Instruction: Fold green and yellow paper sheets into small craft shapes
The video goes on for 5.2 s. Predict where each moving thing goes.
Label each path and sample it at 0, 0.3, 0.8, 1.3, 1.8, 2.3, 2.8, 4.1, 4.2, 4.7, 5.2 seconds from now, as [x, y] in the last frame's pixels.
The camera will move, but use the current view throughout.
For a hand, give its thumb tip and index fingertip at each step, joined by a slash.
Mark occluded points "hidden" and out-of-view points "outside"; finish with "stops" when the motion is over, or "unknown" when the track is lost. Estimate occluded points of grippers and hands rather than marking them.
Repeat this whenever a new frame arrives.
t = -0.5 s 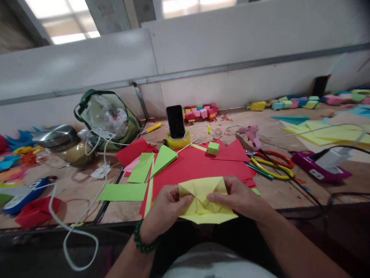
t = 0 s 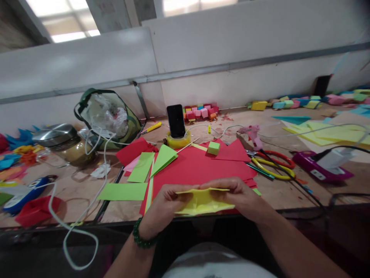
yellow folded paper: [204, 202] [201, 204] [204, 205] [205, 198] [201, 196] [201, 191] [203, 200] [219, 181] stops
left hand: [196, 200]/[201, 192] [182, 188]/[194, 194] [194, 197]/[195, 177] [194, 212]/[200, 182] [195, 200]/[199, 184] [199, 197]/[198, 178] [201, 199]/[194, 171] [170, 184]/[170, 179] [170, 185]/[171, 180] [169, 186]/[170, 181] [173, 185]/[172, 182]
right hand: [211, 196]/[201, 191] [219, 199]/[205, 201] [209, 191]/[203, 189] [209, 181]/[202, 175] [211, 202]/[201, 177] [211, 187]/[206, 173] [212, 186]/[204, 167] [230, 173]/[229, 159] [229, 174]/[228, 160] [229, 173]/[228, 159] [231, 172]/[231, 160]

